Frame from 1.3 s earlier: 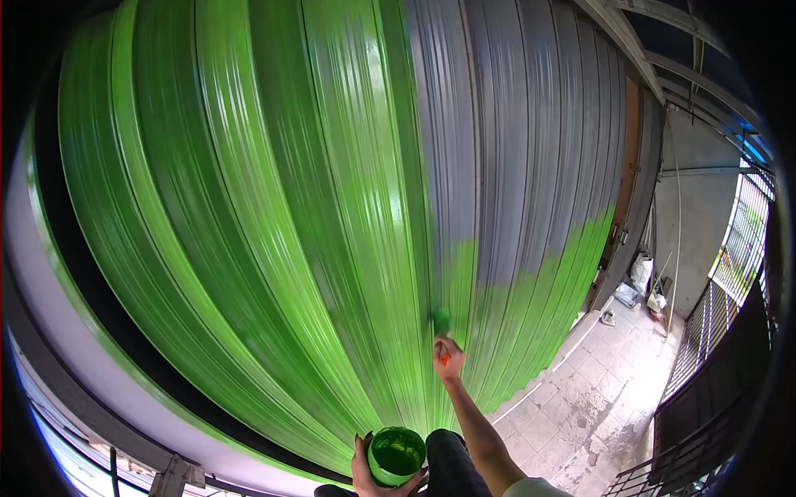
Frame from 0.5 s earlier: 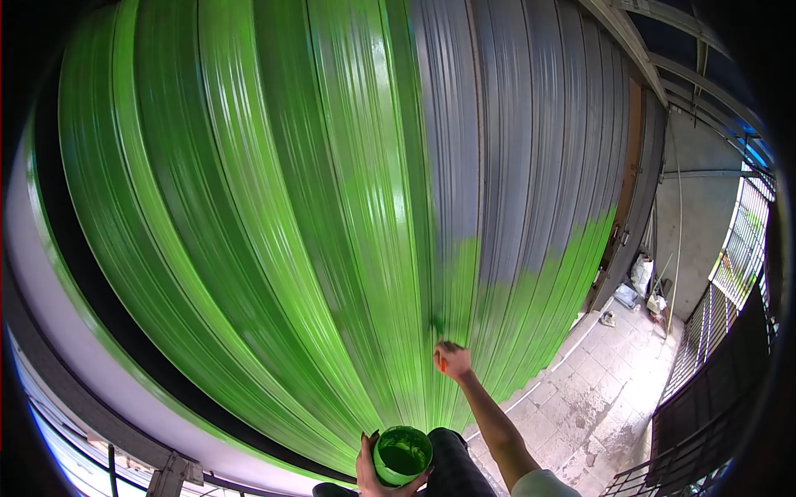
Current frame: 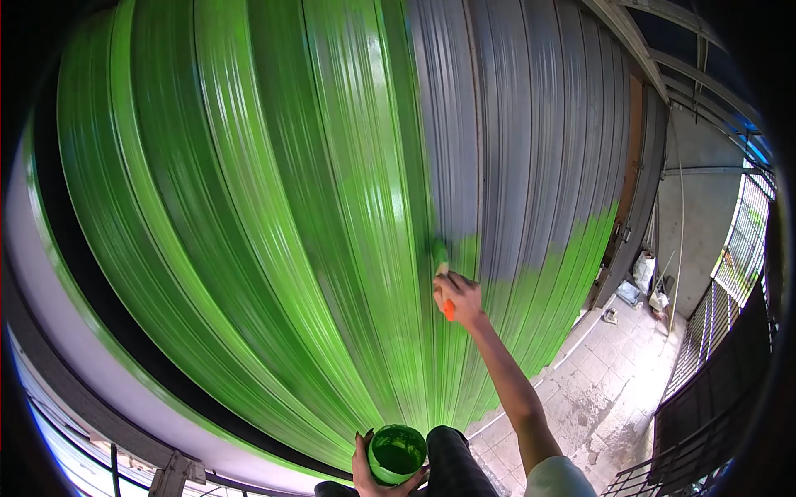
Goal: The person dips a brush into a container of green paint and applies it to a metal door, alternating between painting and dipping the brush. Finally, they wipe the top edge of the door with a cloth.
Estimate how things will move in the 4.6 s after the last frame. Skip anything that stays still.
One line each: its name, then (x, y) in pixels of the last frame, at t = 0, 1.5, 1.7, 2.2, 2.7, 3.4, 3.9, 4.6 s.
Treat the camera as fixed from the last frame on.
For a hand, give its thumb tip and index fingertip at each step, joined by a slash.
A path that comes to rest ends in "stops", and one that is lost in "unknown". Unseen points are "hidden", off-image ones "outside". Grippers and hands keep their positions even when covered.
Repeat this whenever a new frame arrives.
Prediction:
green paint container: (397, 454) (400, 457) (404, 457) (398, 459) (399, 460) (357, 468) (348, 490) (353, 496)
paintbrush with orange-tipped handle: (444, 275) (449, 278) (466, 241) (458, 289) (451, 282) (454, 440) (408, 495) outside
left hand: (419, 468)/(359, 437) (423, 473)/(362, 439) (428, 473)/(365, 439) (420, 474)/(361, 443) (426, 476)/(357, 442) (380, 484)/(311, 453) (372, 496)/(302, 478) outside/(308, 484)
right hand: (436, 288)/(438, 284) (439, 290)/(441, 288) (459, 256)/(460, 250) (449, 302)/(452, 303) (446, 296)/(447, 290) (488, 435)/(465, 427) outside/(382, 492) outside

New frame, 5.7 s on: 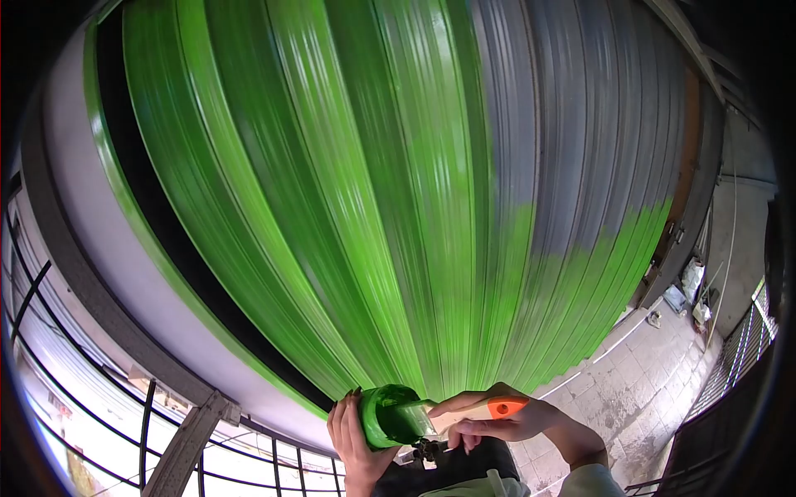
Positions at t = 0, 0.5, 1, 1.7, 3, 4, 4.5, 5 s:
green paint container: (391, 416) (411, 403) (424, 396) (418, 398) (418, 401) (424, 410) stops
paintbrush with orange-tipped handle: (453, 416) (475, 402) (528, 284) (499, 226) (490, 309) (507, 203) (520, 213) (532, 116)
left hand: (404, 431)/(349, 397) (430, 420)/(370, 386) (447, 417)/(390, 376) (437, 417)/(385, 379) (438, 420)/(383, 380) (449, 429)/(384, 389) (450, 430)/(394, 389) (450, 429)/(394, 388)
right hand: (461, 427)/(430, 411) (503, 402)/(477, 412) (517, 300)/(524, 283) (494, 236)/(495, 221) (484, 313)/(485, 309) (498, 203)/(511, 212) (509, 226)/(517, 217) (520, 123)/(524, 123)

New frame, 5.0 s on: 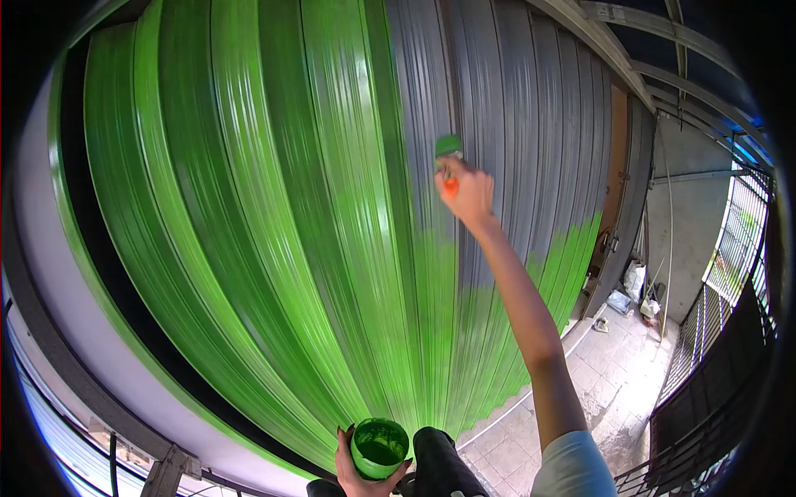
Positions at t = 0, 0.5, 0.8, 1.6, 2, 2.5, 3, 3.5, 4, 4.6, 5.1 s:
green paint container: (379, 447) (378, 448) (383, 448) (380, 448) (381, 450) (387, 451) (366, 455) (323, 457) (317, 462) (314, 468) (307, 457)
paintbrush with orange-tipped handle: (449, 163) (450, 289) (466, 168) (472, 247) (458, 350) (471, 150) (455, 330) (402, 426) (357, 459) (344, 469) (350, 442)
left hand: (403, 463)/(341, 431) (402, 463)/(338, 431) (405, 464)/(343, 432) (405, 464)/(343, 433) (406, 465)/(341, 433) (411, 467)/(348, 435) (393, 467)/(325, 439) (346, 473)/(279, 442) (327, 473)/(278, 445) (325, 474)/(278, 447) (326, 473)/(267, 439)
right hand: (437, 171)/(442, 170) (443, 291)/(448, 290) (453, 174)/(458, 164) (467, 254)/(465, 245) (453, 345)/(455, 341) (464, 150)/(464, 145) (454, 331)/(452, 328) (418, 409)/(407, 420) (342, 465)/(345, 461) (329, 479)/(339, 470) (355, 450)/(340, 435)

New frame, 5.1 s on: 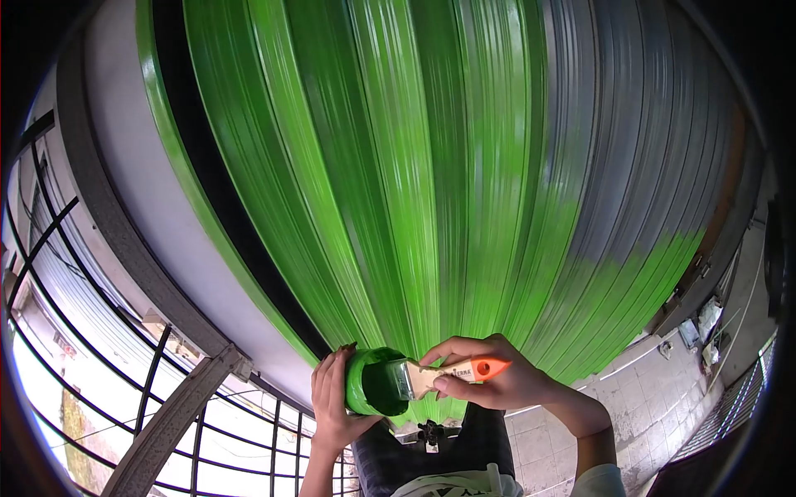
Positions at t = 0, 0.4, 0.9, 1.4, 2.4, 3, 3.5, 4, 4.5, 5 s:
green paint container: (377, 381) (396, 365) (438, 358) (459, 348) (468, 347) (452, 354) (438, 358) (440, 359) (438, 361) (444, 364)
paintbrush with orange-tipped handle: (435, 375) (458, 374) (494, 379) (514, 369) (599, 239) (577, 168) (557, 261) (588, 128) (556, 233) (568, 189)
left hand: (388, 403)/(342, 351) (405, 386)/(361, 337) (449, 379)/(403, 332) (474, 371)/(426, 322) (484, 370)/(433, 322) (469, 378)/(420, 329) (457, 381)/(413, 334) (459, 383)/(412, 337) (458, 386)/(412, 339) (464, 391)/(413, 341)
right hand: (438, 385)/(427, 364) (465, 400)/(446, 379) (499, 392)/(492, 379) (510, 382)/(514, 370) (602, 257)/(600, 251) (572, 167)/(573, 161) (554, 263)/(555, 258) (584, 128)/(583, 122) (552, 233)/(551, 236) (562, 197)/(563, 190)

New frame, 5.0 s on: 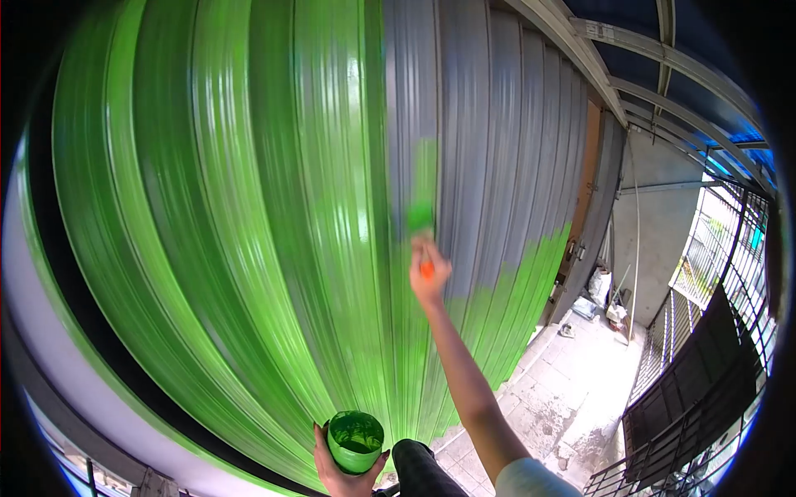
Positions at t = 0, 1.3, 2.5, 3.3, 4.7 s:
green paint container: (354, 441) (349, 447) (357, 452) (361, 451) (378, 464)
paintbrush with orange-tipped handle: (423, 239) (440, 222) (452, 219) (447, 212) (448, 187)
left hand: (386, 457)/(315, 429) (381, 463)/(310, 434) (388, 467)/(315, 440) (391, 465)/(324, 436) (410, 493)/(349, 446)
right hand: (419, 248)/(418, 241) (437, 214)/(434, 215) (449, 221)/(447, 220) (446, 226)/(442, 214) (441, 197)/(447, 197)

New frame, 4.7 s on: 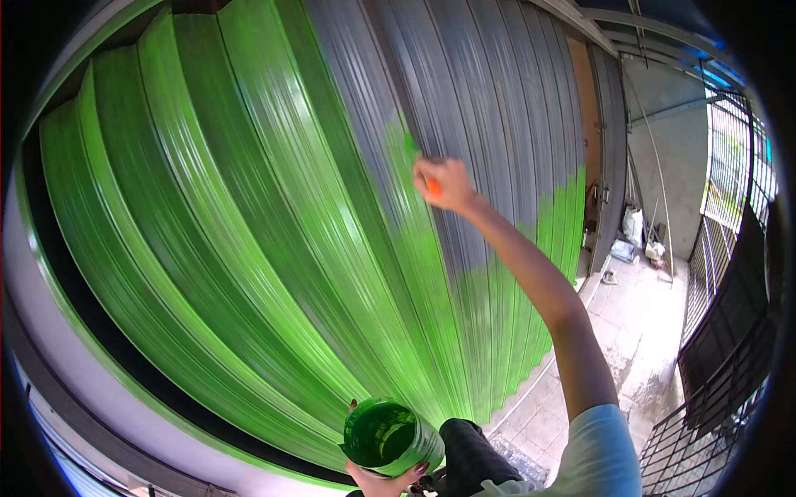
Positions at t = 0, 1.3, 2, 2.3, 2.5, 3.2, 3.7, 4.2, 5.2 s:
green paint container: (389, 437) (394, 448) (386, 453) (388, 454) (384, 454) (348, 476) (339, 495) outside (346, 496)
paintbrush with orange-tipped handle: (419, 164) (431, 189) (431, 225) (442, 241) (457, 327) (414, 455) (357, 493) outside (377, 476)
left hand: (419, 463)/(365, 423) (418, 471)/(368, 437) (408, 476)/(361, 446) (410, 476)/(362, 448) (404, 477)/(359, 448) (372, 487)/(301, 461) (355, 495)/(293, 485) outside/(294, 492) (375, 496)/(287, 489)
right hand: (415, 175)/(421, 174) (423, 194)/(425, 193) (424, 230)/(433, 232) (440, 248)/(440, 246) (455, 328)/(457, 328) (416, 464)/(409, 458) outside/(347, 495) outside/(348, 494) (364, 488)/(360, 483)

